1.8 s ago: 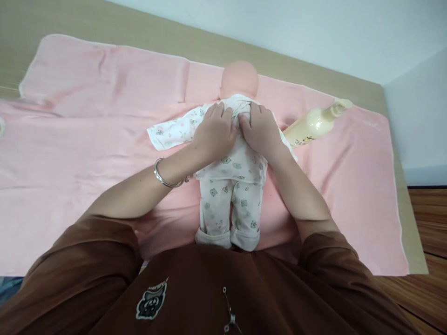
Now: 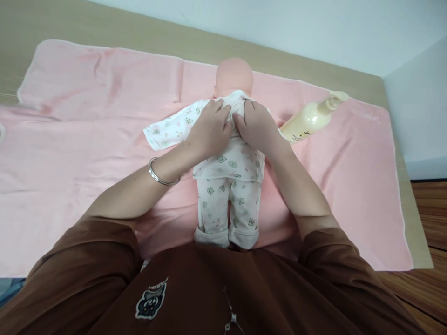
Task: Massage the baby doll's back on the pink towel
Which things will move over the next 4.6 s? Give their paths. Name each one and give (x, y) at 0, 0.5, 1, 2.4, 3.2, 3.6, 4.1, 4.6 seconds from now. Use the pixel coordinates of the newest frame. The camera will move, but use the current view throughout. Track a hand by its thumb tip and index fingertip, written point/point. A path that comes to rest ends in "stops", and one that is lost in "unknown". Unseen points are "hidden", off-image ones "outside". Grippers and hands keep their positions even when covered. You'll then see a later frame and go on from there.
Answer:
left hand: (229, 121)/(234, 113) (224, 111)/(228, 102) (227, 110)/(227, 100) (236, 121)/(236, 109) (227, 112)/(222, 101) (228, 109)/(220, 108) (227, 111)/(221, 106) (227, 109)/(223, 103)
right hand: (236, 114)/(241, 108) (230, 123)/(234, 108) (234, 113)/(241, 106) (238, 113)/(243, 102) (234, 113)/(243, 110) (232, 112)/(243, 110) (231, 114)/(244, 110) (234, 120)/(233, 97)

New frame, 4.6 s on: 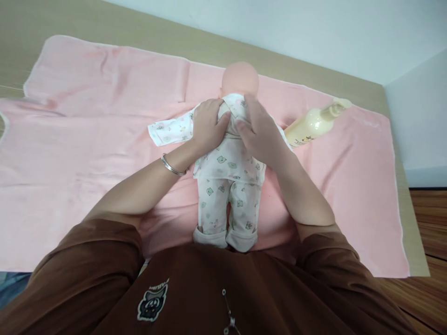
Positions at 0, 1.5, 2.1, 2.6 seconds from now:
left hand: (232, 111)/(227, 105) (226, 110)/(227, 107) (288, 86)/(299, 95) (326, 49)/(356, 73)
right hand: (239, 122)/(238, 100) (227, 131)/(225, 111) (339, 69)/(345, 31) (334, 61)/(306, 85)

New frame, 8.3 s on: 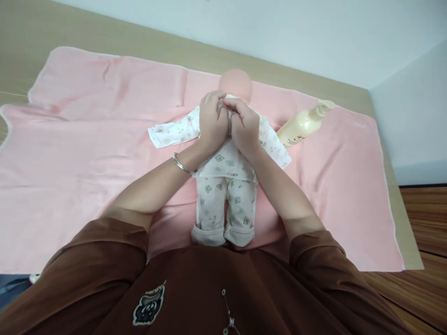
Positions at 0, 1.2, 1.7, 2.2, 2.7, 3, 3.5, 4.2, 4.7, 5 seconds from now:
left hand: (222, 106)/(227, 99) (220, 113)/(223, 108) (218, 114)/(223, 108) (218, 112)/(223, 108) (232, 123)/(231, 108) (226, 116)/(226, 109) (233, 128)/(235, 114) (230, 129)/(236, 126) (228, 119)/(226, 107) (230, 118)/(228, 107)
right hand: (236, 115)/(219, 102) (224, 138)/(226, 115) (223, 137)/(222, 116) (222, 138)/(220, 116) (236, 118)/(241, 100) (227, 131)/(233, 112) (240, 113)/(246, 109) (239, 115)/(242, 113) (233, 127)/(238, 115) (235, 119)/(241, 105)

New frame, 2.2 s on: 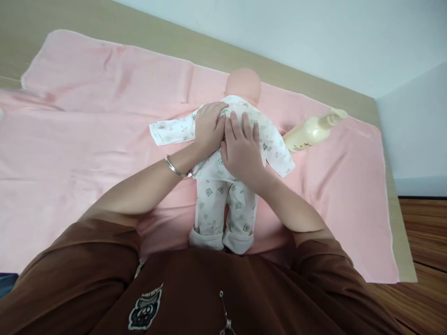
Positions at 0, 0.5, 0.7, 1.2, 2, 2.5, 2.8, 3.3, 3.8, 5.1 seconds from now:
left hand: (225, 113)/(230, 108) (239, 125)/(237, 109) (232, 117)/(232, 109) (239, 131)/(241, 115) (235, 131)/(241, 128) (234, 120)/(232, 107) (236, 119)/(234, 107) (230, 123)/(235, 120) (235, 130)/(235, 114) (233, 118)/(235, 117)
right hand: (227, 140)/(226, 117) (243, 120)/(249, 101) (232, 132)/(240, 113) (247, 115)/(252, 111) (246, 116)/(248, 114) (239, 129)/(245, 117) (241, 121)/(248, 107) (237, 126)/(249, 108) (249, 120)/(247, 114) (240, 133)/(248, 113)

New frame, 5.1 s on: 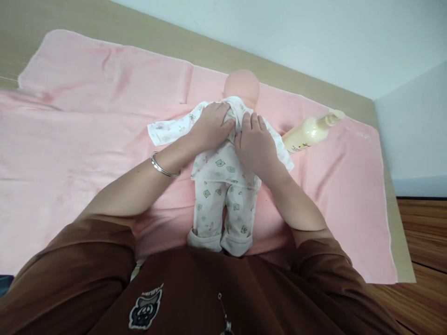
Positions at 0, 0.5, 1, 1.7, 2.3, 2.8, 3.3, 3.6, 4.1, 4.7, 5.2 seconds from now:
left hand: (232, 119)/(234, 118) (234, 128)/(237, 116) (235, 116)/(230, 106) (234, 117)/(227, 113) (233, 129)/(231, 125) (227, 115)/(229, 118) (231, 127)/(239, 119) (229, 116)/(233, 115) (233, 128)/(237, 130) (232, 119)/(232, 111) (227, 118)/(233, 120)
right hand: (239, 134)/(247, 114) (244, 123)/(250, 113) (241, 125)/(247, 113) (240, 123)/(247, 117) (241, 119)/(249, 118) (234, 138)/(242, 116) (244, 119)/(249, 118) (234, 134)/(239, 116) (245, 120)/(251, 111) (243, 125)/(246, 113) (239, 129)/(249, 112)

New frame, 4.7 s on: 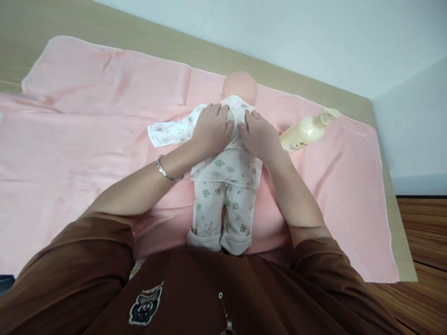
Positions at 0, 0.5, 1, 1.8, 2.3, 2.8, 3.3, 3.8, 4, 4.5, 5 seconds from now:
left hand: (229, 119)/(230, 111) (224, 118)/(230, 120) (232, 131)/(233, 112) (231, 124)/(229, 109) (227, 120)/(229, 119) (229, 119)/(226, 113) (227, 119)/(224, 114) (226, 117)/(225, 112) (225, 117)/(226, 112) (225, 114)/(228, 108) (226, 113)/(228, 109)
right hand: (240, 124)/(243, 113) (236, 129)/(246, 112) (245, 118)/(243, 117) (240, 126)/(245, 114) (235, 131)/(243, 112) (238, 121)/(245, 120) (237, 121)/(245, 119) (236, 122)/(246, 116) (232, 130)/(242, 114) (241, 126)/(237, 107) (236, 132)/(238, 110)

